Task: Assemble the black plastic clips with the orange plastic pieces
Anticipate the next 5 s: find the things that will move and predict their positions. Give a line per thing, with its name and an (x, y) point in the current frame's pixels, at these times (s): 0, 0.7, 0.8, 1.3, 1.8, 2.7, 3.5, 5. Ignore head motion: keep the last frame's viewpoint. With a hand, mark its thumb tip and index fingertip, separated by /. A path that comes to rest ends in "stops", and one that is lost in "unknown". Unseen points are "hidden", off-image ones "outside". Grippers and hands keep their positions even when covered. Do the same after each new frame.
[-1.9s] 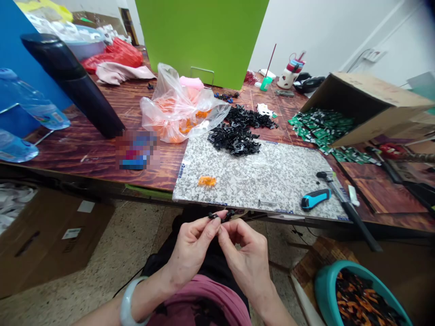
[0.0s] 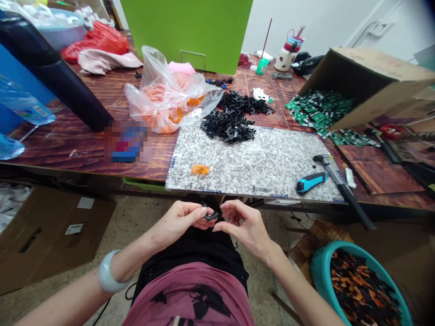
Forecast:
black plastic clip: (211, 216) (208, 212) (210, 204) (210, 202) (211, 284) (190, 192) (192, 190) (201, 197)
orange plastic piece: hidden hidden hidden hidden hidden (209, 162) (213, 176) (205, 197)
left hand: (211, 211)/(216, 215) (209, 205)/(215, 207) (209, 203)/(215, 199) (206, 204)/(213, 214) (204, 264)/(206, 283) (188, 189)/(189, 202) (190, 187)/(192, 199) (207, 204)/(207, 208)
right hand: (214, 228)/(220, 212) (214, 215)/(213, 213) (213, 212)/(213, 210) (217, 200)/(214, 198) (216, 257)/(211, 266) (210, 152)/(218, 165) (208, 179)/(220, 182) (214, 197)/(211, 196)

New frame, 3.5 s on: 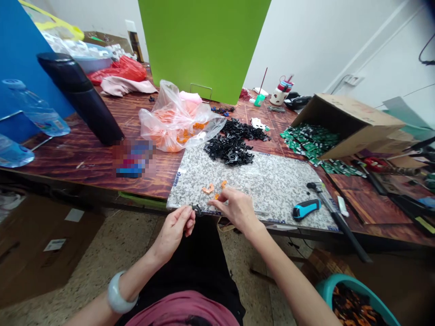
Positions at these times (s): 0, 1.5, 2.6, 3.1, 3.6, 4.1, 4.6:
black plastic clip: (196, 210) (205, 218) (210, 228) (213, 232) (220, 232) hidden hidden
orange plastic piece: (216, 197) (209, 219) (210, 230) (213, 235) (220, 234) hidden hidden
left hand: (194, 208)/(195, 220) (210, 226)/(210, 230) (206, 235)/(207, 247) (209, 237)/(213, 245) (214, 238)/(222, 231) (203, 234)/(210, 236) (203, 238)/(209, 240)
right hand: (211, 200)/(223, 203) (218, 220)/(214, 218) (213, 233)/(212, 231) (216, 239)/(214, 234) (226, 237)/(224, 234) (367, 303)/(372, 312) (228, 183)/(225, 181)

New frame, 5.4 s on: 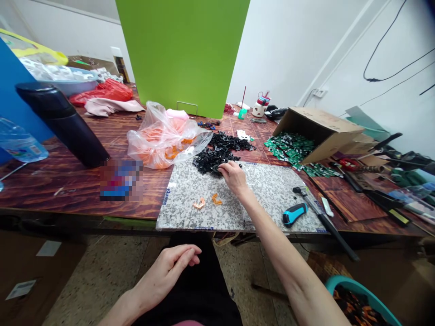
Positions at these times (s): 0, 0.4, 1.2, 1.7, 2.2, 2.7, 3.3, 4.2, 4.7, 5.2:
black plastic clip: (219, 169) (196, 206) (191, 223) (193, 225) (196, 225) (199, 226) (201, 228) (200, 236) (200, 249) (199, 251)
left hand: (194, 249)/(203, 251) (192, 208)/(199, 208) (187, 221)/(195, 221) (189, 224)/(198, 223) (193, 225)/(203, 223) (196, 229)/(206, 236) (200, 231)/(208, 233) (197, 238)/(203, 247) (198, 252)/(198, 271) (195, 248)/(202, 256)
right hand: (219, 169)/(218, 168) (191, 218)/(192, 220) (245, 189)/(244, 190) (245, 190)/(245, 193) (219, 221)/(217, 222) (202, 238)/(198, 242) (202, 241)/(199, 246) (203, 242)/(206, 241) (204, 254)/(205, 252) (200, 261)/(210, 249)

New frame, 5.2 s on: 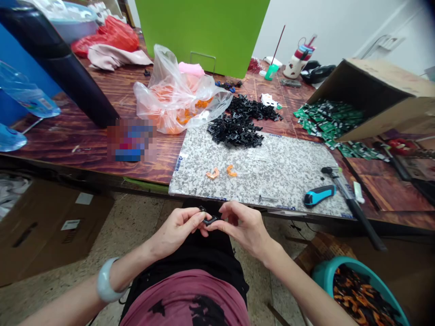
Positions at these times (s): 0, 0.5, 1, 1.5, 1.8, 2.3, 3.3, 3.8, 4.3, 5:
black plastic clip: (210, 219) (211, 218) (211, 219) (212, 215) (214, 212) (215, 204) (218, 204) (215, 207) (212, 218) (211, 223)
left hand: (206, 215)/(212, 224) (206, 214)/(213, 220) (208, 215)/(216, 221) (212, 213)/(218, 213) (216, 212)/(222, 217) (214, 206)/(220, 205) (216, 204)/(220, 217) (214, 208)/(211, 225) (214, 221)/(209, 240) (213, 220)/(213, 231)
right hand: (211, 228)/(221, 218) (213, 225)/(216, 216) (217, 223)/(214, 221) (219, 218)/(216, 218) (224, 215)/(217, 212) (222, 214)/(215, 208) (215, 219)/(212, 229) (217, 216)/(220, 228) (216, 224)/(224, 229) (212, 236)/(215, 218)

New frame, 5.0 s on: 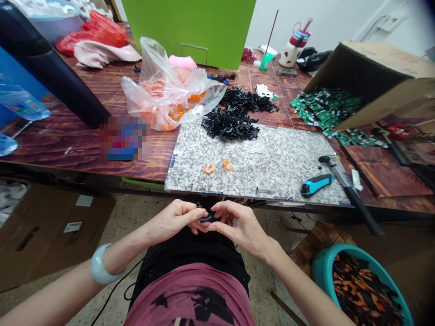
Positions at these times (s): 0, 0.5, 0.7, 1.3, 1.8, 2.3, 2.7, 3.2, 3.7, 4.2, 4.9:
black plastic clip: (207, 216) (206, 205) (206, 197) (197, 215) (190, 199) (193, 193) (197, 196) (197, 200) (200, 201) (202, 206) (203, 214)
orange plastic piece: (208, 168) (208, 168) (208, 168) (208, 168) (205, 170) (211, 191) (199, 204) (199, 204) (201, 203) (203, 210) (198, 217)
left hand: (208, 213)/(209, 225) (207, 206)/(213, 209) (205, 205)/(216, 201) (201, 222)/(200, 243) (185, 193)/(186, 215) (189, 188)/(195, 208) (189, 193)/(199, 213) (191, 198)/(204, 220) (204, 208)/(203, 225) (206, 213)/(201, 228) (205, 222)/(207, 229)
right hand: (208, 229)/(211, 212) (209, 212)/(210, 212) (207, 213)/(206, 216) (203, 212)/(199, 218) (208, 170)/(208, 170) (217, 189)/(211, 179) (209, 201)/(204, 197) (210, 201)/(204, 197) (211, 204)/(206, 200) (209, 208)/(204, 201) (206, 214)/(201, 214)

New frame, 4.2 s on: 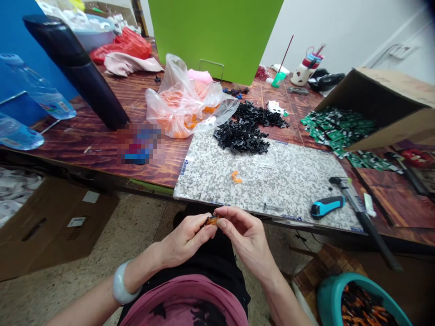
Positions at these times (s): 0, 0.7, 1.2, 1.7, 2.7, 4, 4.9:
black plastic clip: (212, 218) (212, 226) (212, 230) (215, 232) (216, 237) hidden hidden
orange plastic piece: (213, 222) (208, 230) (211, 233) (215, 235) (215, 241) hidden hidden
left hand: (215, 226)/(208, 240) (214, 235)/(215, 243) (214, 239)/(210, 252) (217, 241)/(211, 257) (217, 248)/(212, 263) (217, 255)/(219, 248) (208, 236)/(215, 232)
right hand: (219, 221)/(214, 213) (217, 227)/(211, 226) (217, 232)/(212, 232) (220, 235)/(215, 235) (224, 241)/(220, 244) (390, 323)/(380, 319) (254, 154)/(251, 151)

